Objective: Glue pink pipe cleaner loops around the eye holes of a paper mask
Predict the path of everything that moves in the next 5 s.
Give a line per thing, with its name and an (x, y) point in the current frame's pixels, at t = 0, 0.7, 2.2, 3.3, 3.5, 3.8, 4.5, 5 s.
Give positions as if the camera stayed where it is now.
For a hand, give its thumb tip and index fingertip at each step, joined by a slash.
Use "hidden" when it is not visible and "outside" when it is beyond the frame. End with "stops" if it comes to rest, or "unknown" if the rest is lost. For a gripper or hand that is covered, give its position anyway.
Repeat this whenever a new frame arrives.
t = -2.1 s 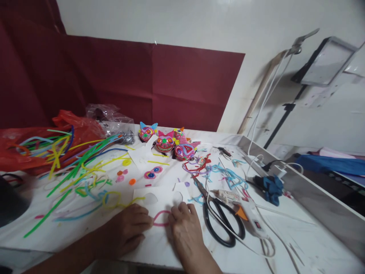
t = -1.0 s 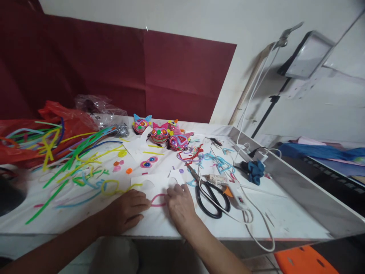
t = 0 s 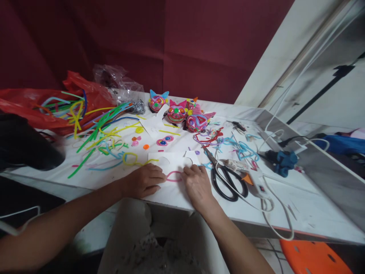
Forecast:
white hot glue gun with orange trigger: (250, 172) (250, 172) (250, 172) (250, 172) (250, 172) (255, 175) (258, 190) (206, 189)
right hand: (183, 177)/(181, 182) (182, 177)/(181, 181) (204, 174)/(198, 174) (236, 191)/(233, 189) (250, 183)/(245, 182) (249, 181)/(253, 182) (244, 214)/(256, 212) (204, 213)/(215, 223)

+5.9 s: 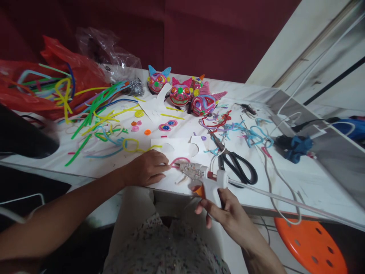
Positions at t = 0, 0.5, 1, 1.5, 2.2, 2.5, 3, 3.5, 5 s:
right hand: (198, 201)/(213, 206) (196, 196)/(210, 202) (194, 193)/(201, 190) (192, 193)/(198, 189) (192, 194)/(196, 192) (193, 195)/(197, 191) (194, 192)/(198, 188) (193, 190)/(199, 186) (195, 191)/(207, 193)

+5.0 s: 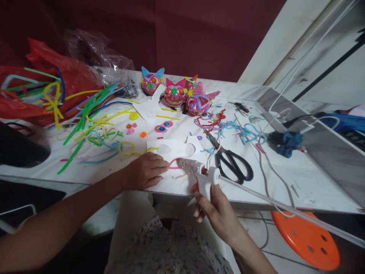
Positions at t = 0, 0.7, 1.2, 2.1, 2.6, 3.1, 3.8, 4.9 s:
right hand: (193, 191)/(205, 193) (191, 196)/(199, 198) (191, 193)/(201, 194) (196, 190)/(199, 189) (194, 189)/(196, 185) (191, 194)/(196, 190) (195, 192)/(196, 190) (190, 192)/(194, 186)

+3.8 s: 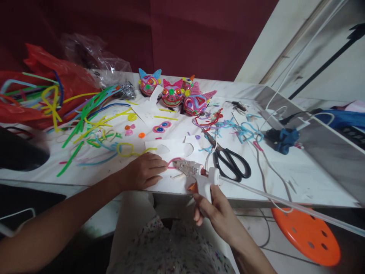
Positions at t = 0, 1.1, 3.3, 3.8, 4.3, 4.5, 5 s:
white hot glue gun with orange trigger: (200, 174) (197, 173) hidden (233, 149) stops

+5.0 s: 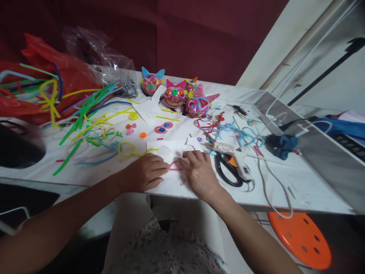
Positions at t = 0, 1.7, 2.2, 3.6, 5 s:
white hot glue gun with orange trigger: (235, 155) (235, 155) (230, 152) hidden (245, 149)
left hand: (164, 177)/(170, 174) (162, 173)/(181, 167) (157, 173)/(173, 171) (162, 180)/(168, 176) (160, 173)/(171, 172)

